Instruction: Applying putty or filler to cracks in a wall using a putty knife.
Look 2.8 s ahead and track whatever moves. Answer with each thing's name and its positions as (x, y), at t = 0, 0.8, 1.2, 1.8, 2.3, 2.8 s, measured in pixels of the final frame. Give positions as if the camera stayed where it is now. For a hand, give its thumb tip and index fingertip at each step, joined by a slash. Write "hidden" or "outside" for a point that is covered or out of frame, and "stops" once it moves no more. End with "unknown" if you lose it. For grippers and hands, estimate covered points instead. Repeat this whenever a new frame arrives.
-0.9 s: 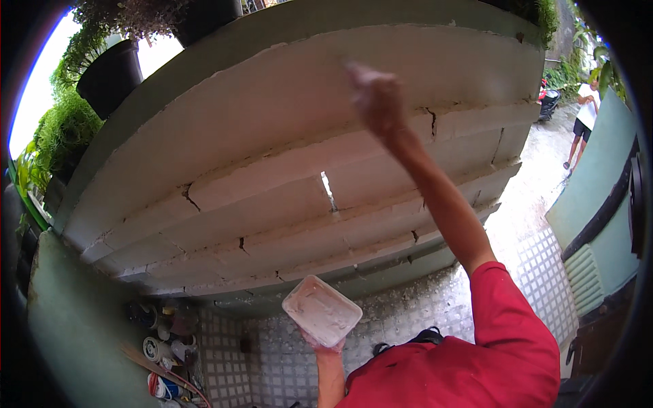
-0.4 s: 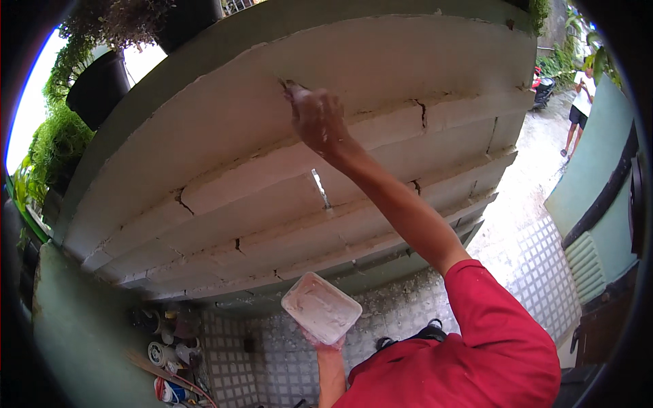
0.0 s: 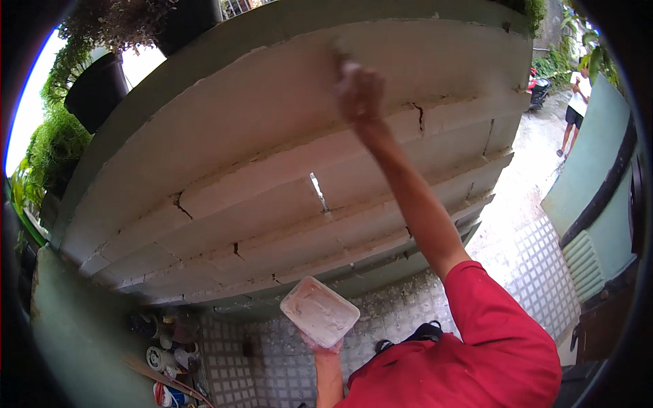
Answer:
white plastic tub of putty: (319, 312) (330, 314) (336, 316) (344, 319) (314, 307) (315, 316)
red putty scraper: (343, 63) (297, 106) (360, 53) (325, 209) (338, 288) (322, 305)
right hand: (344, 69)/(347, 72) (301, 106)/(310, 107) (365, 60)/(368, 64) (329, 185)/(331, 191) (335, 274)/(337, 278) (314, 295)/(324, 292)

